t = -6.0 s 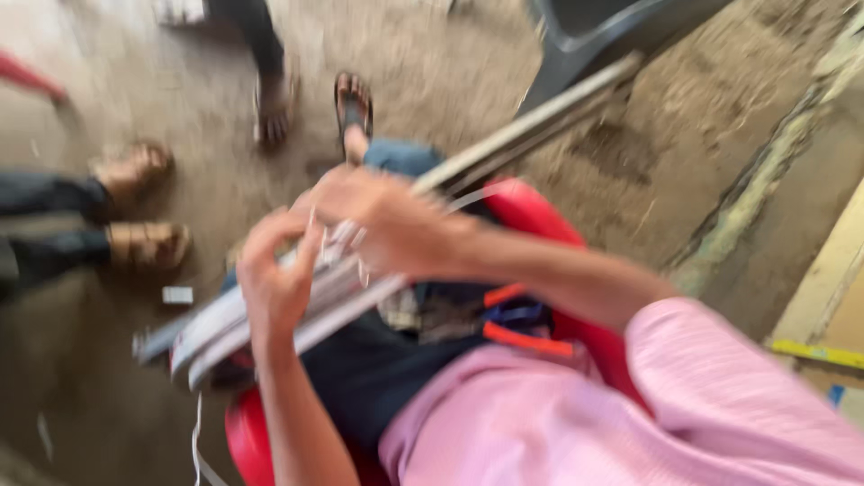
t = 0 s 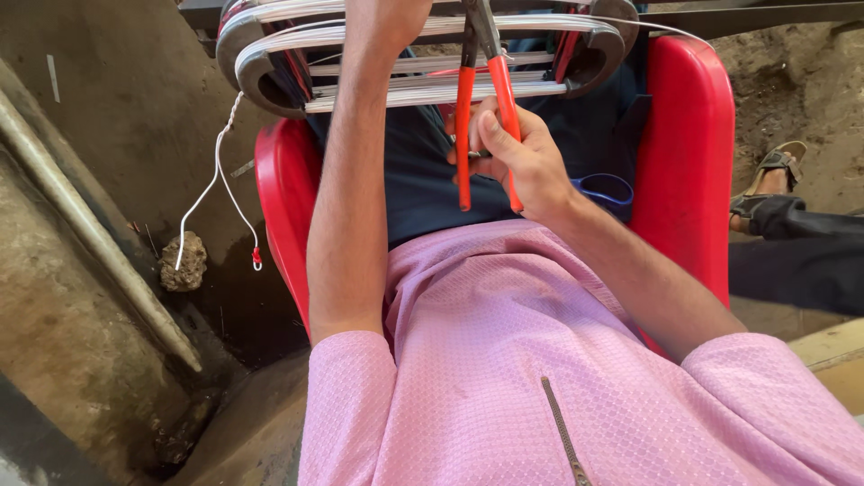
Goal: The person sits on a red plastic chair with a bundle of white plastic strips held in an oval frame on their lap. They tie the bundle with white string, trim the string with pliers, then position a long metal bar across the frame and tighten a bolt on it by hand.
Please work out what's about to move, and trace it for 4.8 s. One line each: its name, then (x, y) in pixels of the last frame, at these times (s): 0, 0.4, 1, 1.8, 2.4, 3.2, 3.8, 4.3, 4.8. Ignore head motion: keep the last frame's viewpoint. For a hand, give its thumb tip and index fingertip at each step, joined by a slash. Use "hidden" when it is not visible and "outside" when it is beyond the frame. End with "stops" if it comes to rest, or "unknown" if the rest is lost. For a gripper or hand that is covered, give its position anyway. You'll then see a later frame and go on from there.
oval frame of white strips on a metal bar: hidden (420, 34) (420, 34) (420, 34) (420, 34) (423, 52) (424, 41) stops
orange-handled pliers: (483, 54) outside (557, 177) (547, 171) stops
right hand: (486, 112)/(477, 139) (570, 83)/(546, 104) (573, 238)/(593, 204) outside outside (455, 10)/(446, 9) outside outside outside

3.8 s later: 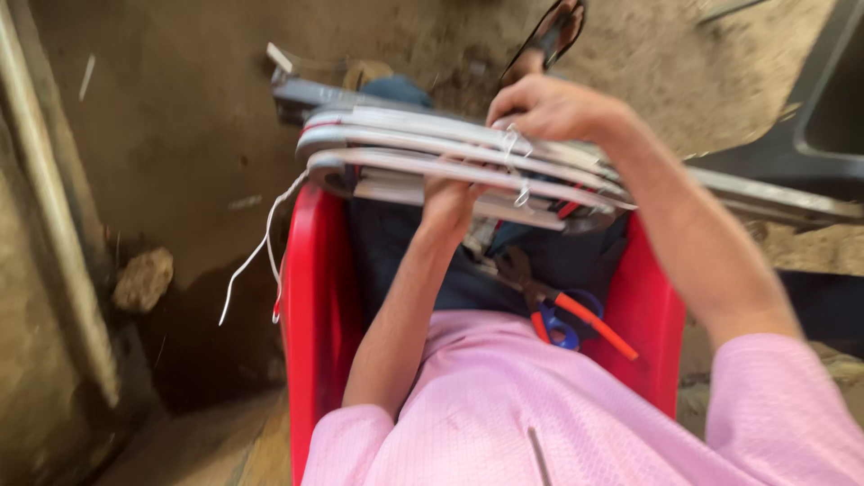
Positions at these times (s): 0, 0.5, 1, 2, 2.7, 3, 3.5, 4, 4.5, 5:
white tying string: (494, 126) (488, 120) (481, 109) (477, 109) (475, 109) (474, 112) (476, 110) (480, 108) stops
left hand: (478, 149)/(484, 143) (486, 139)/(486, 140) (475, 134)/(474, 123) (470, 136)/(470, 120) (481, 129)/(476, 120) (479, 132)/(478, 135) (488, 133)/(487, 131) (478, 143)/(474, 134) (468, 135)/(471, 130) (469, 137)/(469, 126)
right hand: (495, 134)/(487, 132) (484, 125)/(481, 128) (488, 114)/(474, 113) (476, 111)/(475, 109) (470, 111)/(476, 118) (472, 109)/(477, 120) (473, 111)/(478, 124) (480, 120)/(471, 117) stops

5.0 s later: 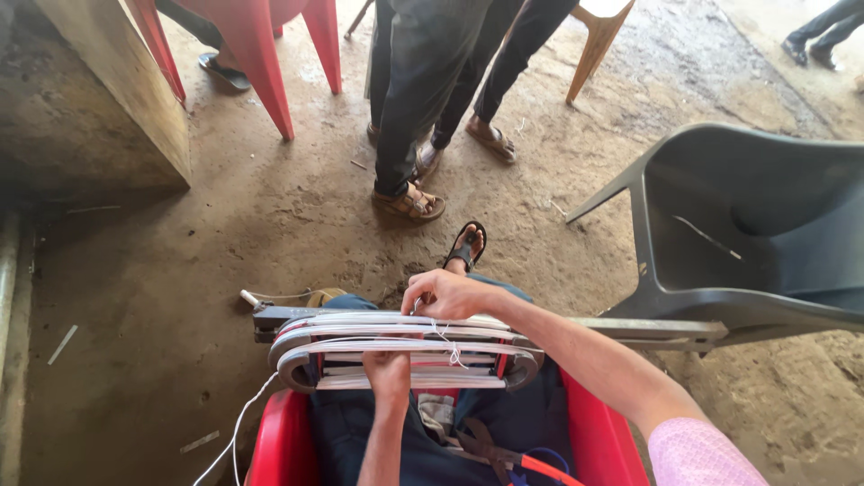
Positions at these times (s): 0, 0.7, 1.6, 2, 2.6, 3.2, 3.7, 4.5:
white tying string: (413, 308) (412, 305) (405, 307) (408, 301) (393, 299) (410, 293) stops
left hand: (410, 333)/(409, 325) (433, 364)/(438, 361) (403, 312)/(396, 306) (400, 299)/(395, 297) (390, 279)/(387, 279) (408, 303)/(403, 296) (404, 297)/(400, 293) (414, 279)/(402, 281)
right hand: (417, 318)/(406, 318) (410, 306)/(408, 306) (404, 307)/(400, 307) (413, 300)/(410, 298) (400, 296)/(395, 300) (410, 289)/(409, 296) (422, 290)/(421, 285) (419, 282)/(420, 282)

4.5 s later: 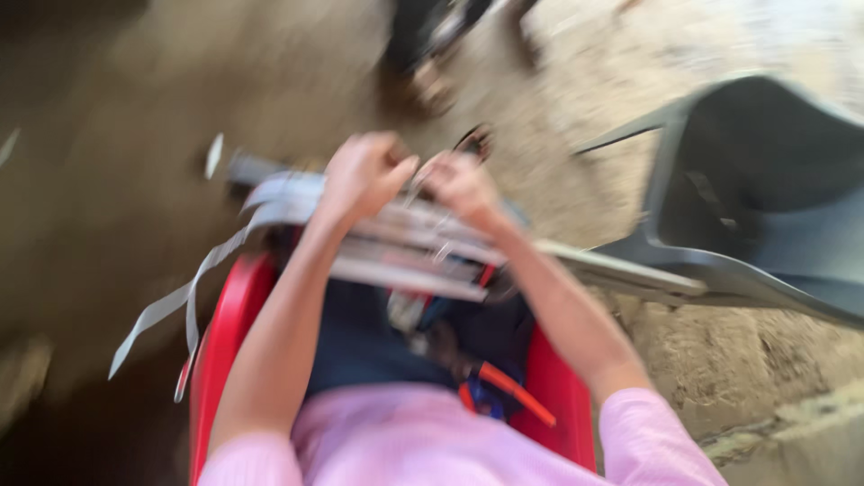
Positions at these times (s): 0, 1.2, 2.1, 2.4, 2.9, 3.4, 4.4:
white tying string: (413, 186) (412, 165) (410, 161) (410, 183) (413, 180) (398, 174) (399, 210)
left hand: (418, 166)/(403, 166) (427, 134)/(422, 135) (423, 107)/(417, 108) (402, 180)/(395, 173) (411, 178)/(404, 176) (384, 176)/(379, 172) (392, 182)/(383, 182)
right hand: (421, 172)/(422, 173) (407, 182)/(410, 180) (402, 184)/(405, 187) (413, 162)/(414, 170) (414, 164)/(416, 167) (418, 196)/(405, 193) (437, 228)/(420, 228)

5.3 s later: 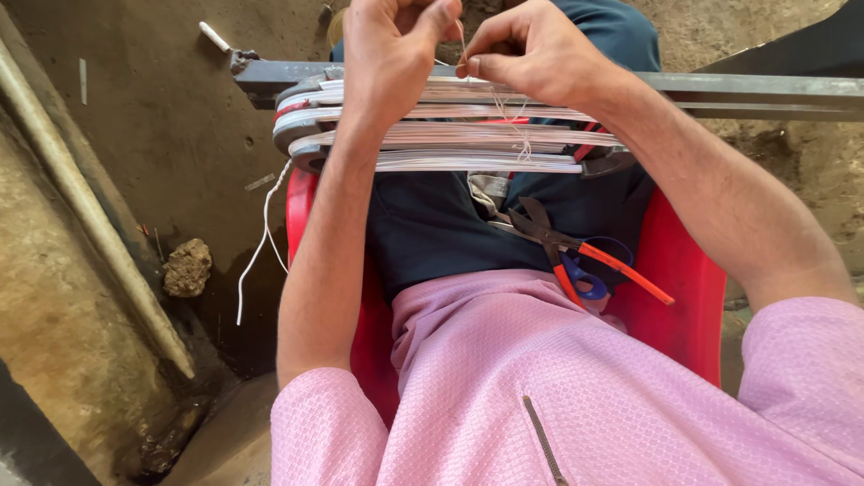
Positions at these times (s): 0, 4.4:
left hand: (449, 5)/(450, 7) (434, 41)/(425, 46)
right hand: (469, 67)/(464, 69) (503, 68)/(482, 73)

